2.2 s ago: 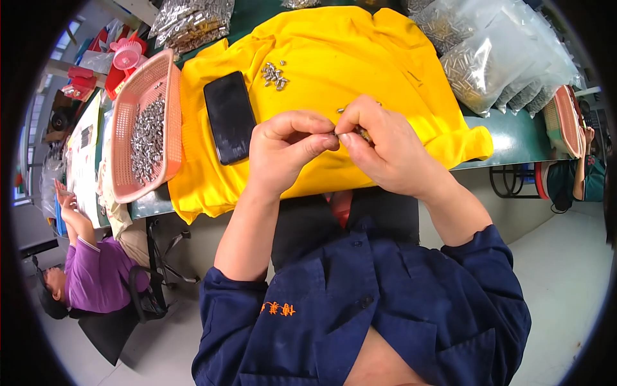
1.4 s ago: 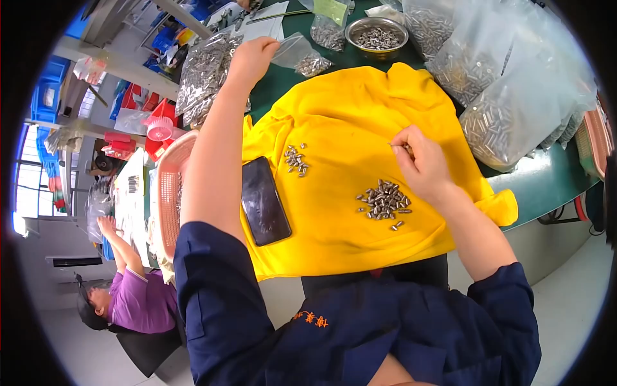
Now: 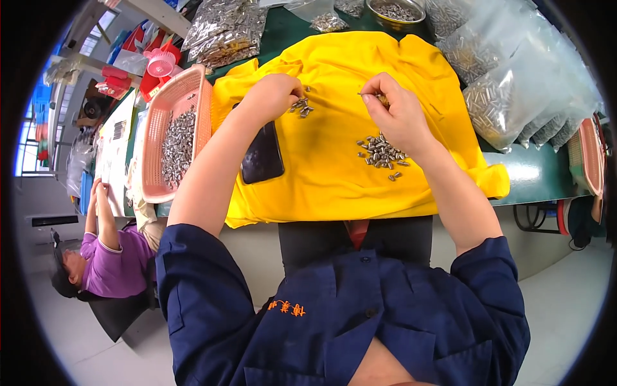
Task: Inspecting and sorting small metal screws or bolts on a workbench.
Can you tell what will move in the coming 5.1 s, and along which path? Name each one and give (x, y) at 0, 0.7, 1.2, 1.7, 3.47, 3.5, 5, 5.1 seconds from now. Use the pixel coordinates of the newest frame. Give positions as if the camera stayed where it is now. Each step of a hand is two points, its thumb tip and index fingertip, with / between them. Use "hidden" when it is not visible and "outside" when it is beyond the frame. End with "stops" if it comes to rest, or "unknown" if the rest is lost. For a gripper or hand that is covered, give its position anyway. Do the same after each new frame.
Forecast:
small metal thread gauge: (378, 96) (384, 105) (380, 111) (385, 100) (397, 89) (398, 89) (386, 99) (385, 99)
small silver threaded part: hidden (360, 110) (362, 113) (349, 101) hidden hidden hidden hidden
left hand: (295, 97)/(298, 91) (349, 110)/(354, 101) (356, 111)/(359, 105) (345, 103)/(347, 95) (308, 89)/(305, 84) (308, 87)/(305, 82) (347, 101)/(352, 95) (345, 99)/(351, 93)
right hand: (367, 97)/(369, 94) (373, 106)/(373, 103) (371, 111)/(373, 109) (376, 102)/(378, 99) (384, 88)/(383, 87) (383, 88)/(383, 87) (376, 100)/(378, 98) (375, 101)/(376, 99)

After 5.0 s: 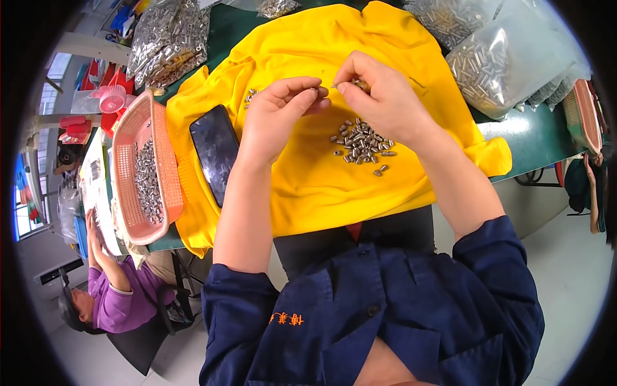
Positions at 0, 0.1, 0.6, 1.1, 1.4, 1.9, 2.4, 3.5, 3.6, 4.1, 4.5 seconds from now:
small metal thread gauge: (356, 84) (355, 84) (353, 89) (369, 59) (372, 64) (368, 70) (356, 89) (354, 88) (354, 86) (350, 91) (375, 70)
small silver threaded part: hidden hidden hidden hidden hidden (259, 90) (326, 97) (317, 90) (319, 92) (327, 94) hidden
left hand: (311, 93)/(316, 84) (307, 92)/(313, 82) (315, 94)/(321, 85) (343, 126)/(348, 114) (251, 102)/(255, 91) (257, 97)/(257, 93) (320, 101)/(323, 89) (308, 91)/(313, 83) (309, 93)/(313, 84) (320, 95)/(324, 88) (320, 121)/(323, 109)
right hand: (345, 87)/(346, 84) (343, 89)/(345, 86) (342, 93)/(342, 91) (363, 63)/(361, 64) (355, 67)/(355, 66) (352, 72)/(352, 70) (345, 95)/(347, 91) (341, 90)/(343, 88) (341, 91)/(343, 88) (340, 94)/(341, 90) (364, 72)/(365, 67)

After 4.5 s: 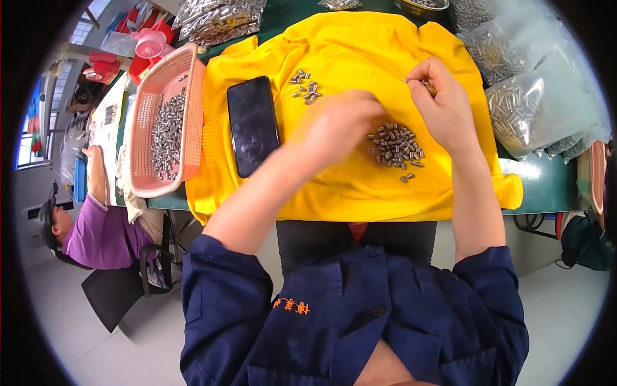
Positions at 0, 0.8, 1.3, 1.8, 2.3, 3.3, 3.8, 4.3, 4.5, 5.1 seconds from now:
small metal thread gauge: (424, 84) (408, 93) (405, 99) (411, 89) (403, 96) (426, 76) (422, 81) (401, 104) (397, 109) (403, 94)
small silver threaded part: hidden (356, 89) (376, 102) (359, 94) (370, 95) hidden hidden hidden hidden hidden
small silver threaded part: hidden hidden hidden hidden hidden hidden hidden (373, 106) (374, 108) (365, 94)
left hand: (360, 117)/(366, 106) (345, 88)/(352, 80) (365, 101)/(372, 92) (357, 94)/(360, 89) (359, 93)/(364, 84) (358, 117)/(364, 104) (308, 103)/(307, 97) (367, 108)/(371, 98) (367, 108)/(371, 100) (358, 92)/(363, 82)
right hand: (414, 83)/(415, 79) (396, 93)/(396, 91) (391, 102)/(390, 100) (397, 93)/(399, 89) (391, 98)/(391, 96) (414, 75)/(412, 73) (406, 79)/(406, 77) (389, 107)/(388, 103) (387, 109)/(390, 107) (392, 97)/(392, 94)

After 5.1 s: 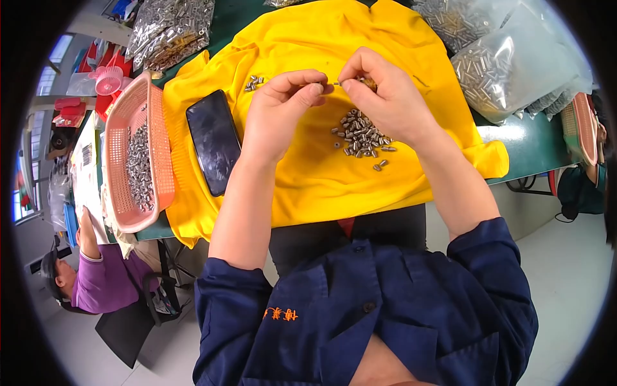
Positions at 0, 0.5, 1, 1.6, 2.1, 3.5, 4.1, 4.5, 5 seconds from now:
small metal thread gauge: (361, 80) (360, 85) (352, 83) (374, 66) (365, 79) (361, 83) (349, 94) (384, 62) (368, 75)
left hand: (315, 86)/(318, 75) (315, 90)/(321, 82) (319, 97)/(321, 88) (274, 105)/(272, 96) (315, 93)/(318, 84) (314, 91)/(319, 80) (320, 95)/(324, 87) (301, 106)/(305, 96) (283, 99)/(282, 93)
right hand: (349, 86)/(349, 82) (345, 89)/(345, 86) (348, 82)/(346, 80) (358, 68)/(357, 66) (351, 82)/(352, 81) (348, 87)/(348, 84) (341, 95)/(342, 91) (365, 64)/(364, 62) (353, 76)/(354, 75)

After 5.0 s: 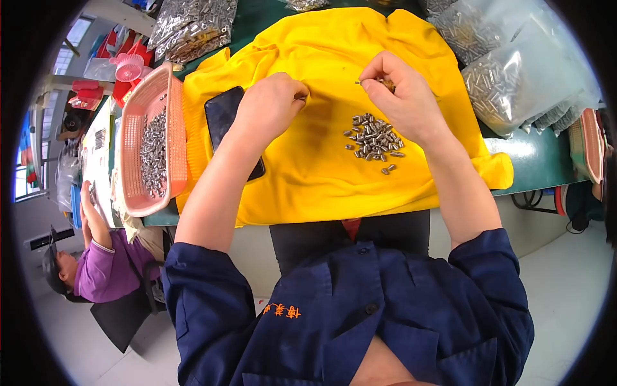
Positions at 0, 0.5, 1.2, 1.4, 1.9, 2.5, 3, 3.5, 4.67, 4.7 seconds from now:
small metal thread gauge: (382, 82) (374, 91) (368, 94) (382, 80) (374, 90) (371, 93) (388, 72) (385, 78) (369, 95) (369, 96)
small silver threaded part: (302, 96) (339, 97) (345, 99) (337, 93) (343, 95) (345, 96) hidden hidden hidden hidden
left hand: (299, 100)/(299, 94) (334, 101)/(337, 91) (339, 102)/(339, 92) (333, 96)/(335, 88) (331, 93)/(336, 86) (337, 98)/(340, 92) (307, 101)/(310, 90) (299, 97)/(303, 91) (341, 97)/(344, 90) (341, 98)/(344, 90)
right hand: (367, 82)/(369, 82) (363, 95)/(363, 93) (360, 96)/(359, 93) (368, 80)/(370, 80) (360, 94)/(360, 93) (361, 92)/(361, 90) (376, 73)/(375, 70) (370, 78)/(371, 76) unknown

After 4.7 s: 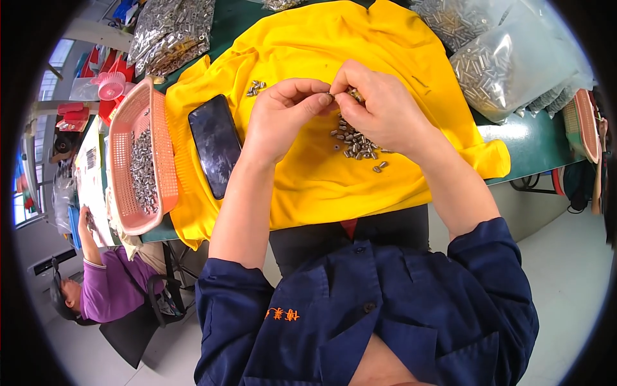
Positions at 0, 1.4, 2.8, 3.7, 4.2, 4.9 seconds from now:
small metal thread gauge: (352, 93) (369, 69) (363, 75) (359, 84) (364, 79) (355, 89)
small silver threaded part: hidden hidden (322, 83) (316, 90) (324, 80) (333, 90)
left hand: (324, 97)/(326, 89) (260, 9)/(259, 2) (315, 88)/(317, 79) (312, 92)/(313, 85) (315, 85)/(320, 75) (323, 92)/(326, 83)
right hand: (344, 95)/(344, 92) (354, 74)/(359, 67) (350, 77)/(350, 73) (351, 84)/(352, 79) (349, 82)/(351, 77) (344, 92)/(347, 88)

